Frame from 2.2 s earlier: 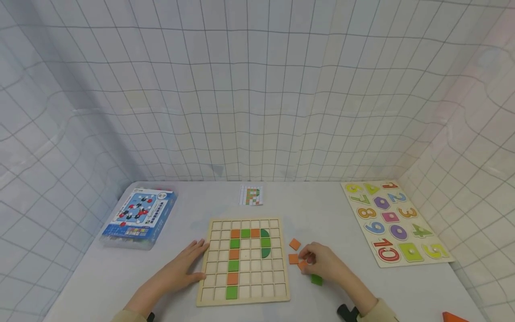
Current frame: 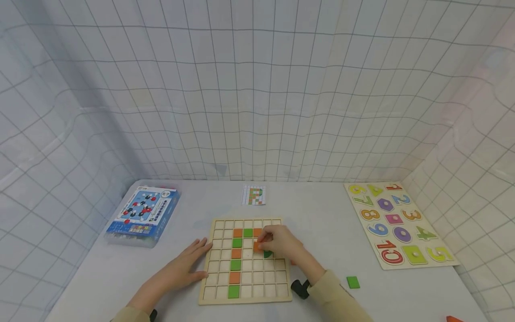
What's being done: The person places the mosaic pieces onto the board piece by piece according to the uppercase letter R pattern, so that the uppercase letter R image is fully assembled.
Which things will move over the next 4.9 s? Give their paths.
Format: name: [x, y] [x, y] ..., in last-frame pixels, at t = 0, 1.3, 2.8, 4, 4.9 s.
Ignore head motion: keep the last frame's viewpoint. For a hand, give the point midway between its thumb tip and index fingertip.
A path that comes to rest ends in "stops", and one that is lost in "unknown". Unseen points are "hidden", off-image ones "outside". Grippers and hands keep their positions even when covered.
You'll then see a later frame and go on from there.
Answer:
green square mosaic tile: [319, 280] [319, 280] [319, 280] [317, 279] [269, 249]
right hand: [250, 246] [249, 249] [304, 270] [308, 278] [260, 248]

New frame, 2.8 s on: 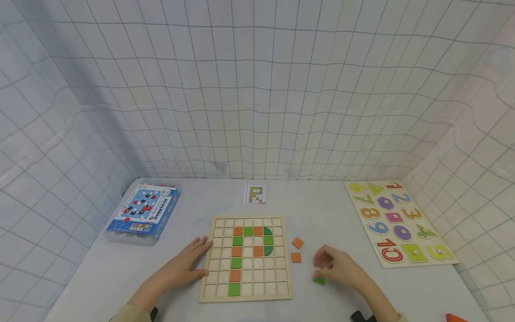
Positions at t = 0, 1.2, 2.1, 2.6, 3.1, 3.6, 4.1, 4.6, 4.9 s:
green square mosaic tile: [319, 279] [317, 277] [269, 248] [248, 249] stops
right hand: [304, 268] [308, 276] [261, 247] [241, 247] [239, 249] [241, 247] [267, 241] [286, 240] [287, 244]

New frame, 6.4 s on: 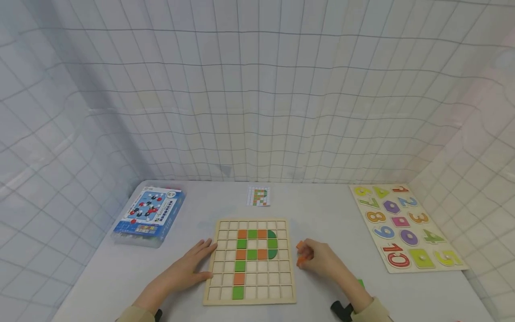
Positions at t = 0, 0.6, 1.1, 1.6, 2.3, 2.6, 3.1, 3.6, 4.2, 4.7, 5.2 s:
orange square mosaic tile: [302, 261] [263, 253] [253, 261] [251, 265] stops
green square mosaic tile: [360, 283] [360, 283] [360, 283] [360, 283] [360, 283] [360, 283] [360, 283] [360, 283] [358, 284] [349, 274] [300, 258]
right hand: [291, 260] [255, 251] [243, 260] [243, 264] [246, 262] [263, 256] [308, 256] [341, 272] [345, 283] [337, 273] [291, 256]

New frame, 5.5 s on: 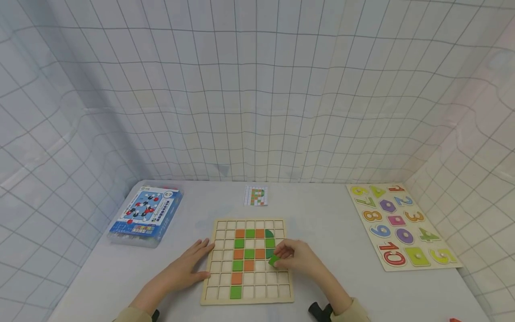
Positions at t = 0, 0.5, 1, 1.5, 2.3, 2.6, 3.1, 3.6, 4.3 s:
green square mosaic tile: [274, 261] [258, 274] [260, 277] stops
right hand: [266, 259] [250, 272] [251, 276] [251, 277] [280, 241] [291, 236] [291, 239] [290, 243] [289, 245]

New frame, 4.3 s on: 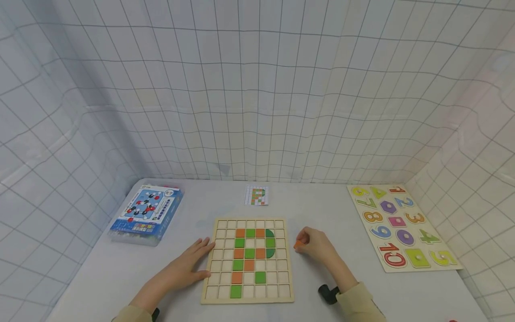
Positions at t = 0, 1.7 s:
orange square mosaic tile: [299, 243] [272, 291]
right hand: [289, 245] [263, 290]

